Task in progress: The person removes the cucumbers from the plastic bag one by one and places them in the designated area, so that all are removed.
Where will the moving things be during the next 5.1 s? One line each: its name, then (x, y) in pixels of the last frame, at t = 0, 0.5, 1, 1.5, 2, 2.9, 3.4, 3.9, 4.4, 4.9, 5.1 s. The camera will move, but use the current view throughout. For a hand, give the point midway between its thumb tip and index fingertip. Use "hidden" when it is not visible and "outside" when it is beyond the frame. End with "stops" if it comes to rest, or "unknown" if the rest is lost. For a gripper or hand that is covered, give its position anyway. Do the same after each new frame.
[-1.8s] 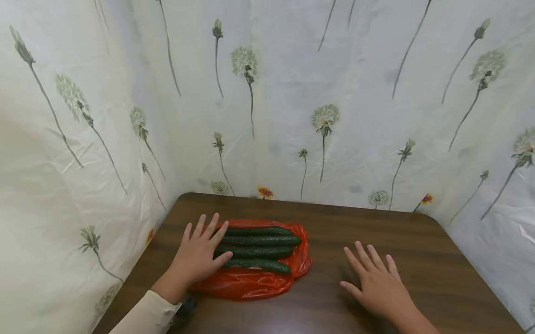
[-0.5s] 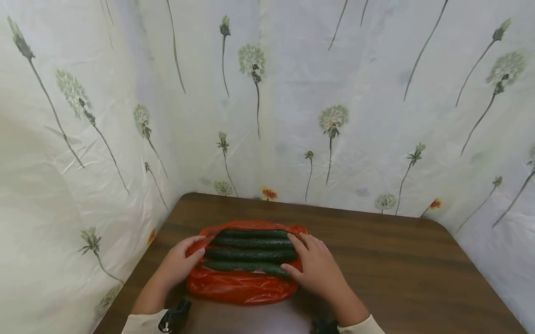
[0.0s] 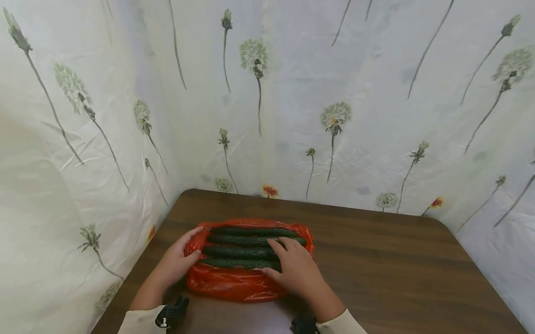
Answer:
long green cucumber: (245, 263) (245, 263) (245, 263) (245, 265) (247, 265) (247, 265) (249, 263) (251, 259) (255, 261) (262, 258) (264, 258)
right hand: (275, 251) (265, 260) (263, 262) (263, 261) (265, 262) (266, 260) (267, 259) (271, 255) (276, 255) (284, 253) (283, 253)

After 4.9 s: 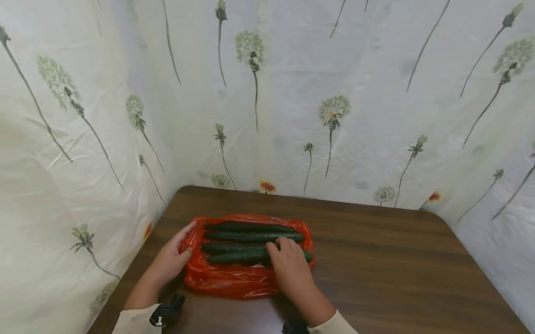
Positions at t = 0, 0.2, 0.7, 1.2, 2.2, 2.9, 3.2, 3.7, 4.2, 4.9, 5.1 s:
long green cucumber: (260, 255) (262, 255) (268, 252) (277, 249) (307, 246) (332, 242) (343, 242) (357, 244) (367, 247) (374, 247) (375, 249)
right hand: (282, 250) (281, 250) (288, 249) (298, 245) (326, 244) (347, 240) (357, 239) (369, 241) (379, 244) (386, 245) (386, 246)

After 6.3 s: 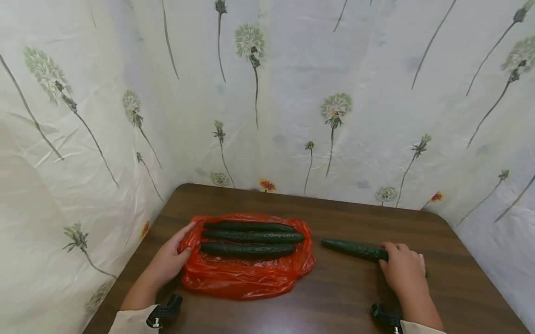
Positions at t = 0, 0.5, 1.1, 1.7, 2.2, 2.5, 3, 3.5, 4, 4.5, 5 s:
right hand: (386, 250) (384, 246) (361, 243) (324, 242) (298, 240) (288, 241) (273, 241) (261, 242) (256, 242) stops

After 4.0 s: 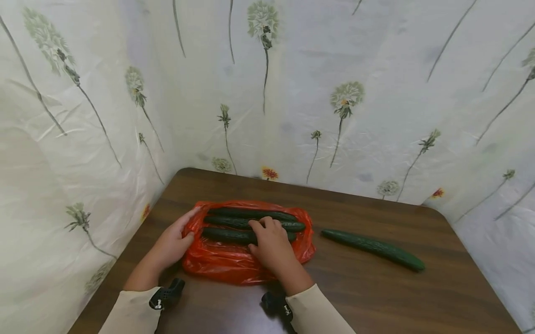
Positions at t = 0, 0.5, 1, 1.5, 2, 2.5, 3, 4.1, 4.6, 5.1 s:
dark green cucumber: (248, 237) (248, 237) (250, 238) (250, 237) (250, 238) (250, 239) (251, 238) (260, 235) (265, 235) (271, 235)
right hand: (259, 231) (257, 233) (257, 233) (257, 235) (257, 235) (257, 235) (258, 235) (269, 233) (276, 233) (282, 233)

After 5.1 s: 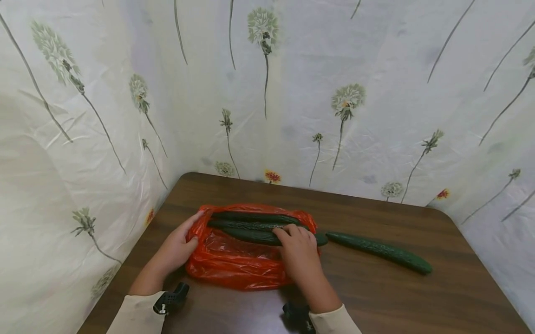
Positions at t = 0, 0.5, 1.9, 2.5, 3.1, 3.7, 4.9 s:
dark green cucumber: (274, 238) (283, 237) (306, 239) (319, 242) (333, 246) (345, 249) (369, 257)
right hand: (285, 236) (294, 235) (315, 238) (327, 240) (341, 244) (352, 246) (374, 254)

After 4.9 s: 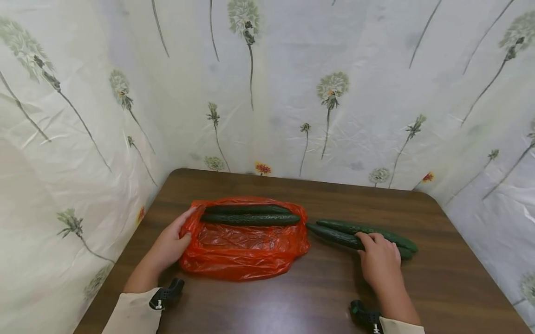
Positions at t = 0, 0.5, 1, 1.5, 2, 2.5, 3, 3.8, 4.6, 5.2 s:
dark green cucumber: (359, 242) (364, 243) (368, 245) (372, 247) stops
right hand: (363, 239) (369, 240) (373, 242) (378, 244) (379, 244) (378, 243) (379, 244) (376, 245) (369, 236) (347, 230)

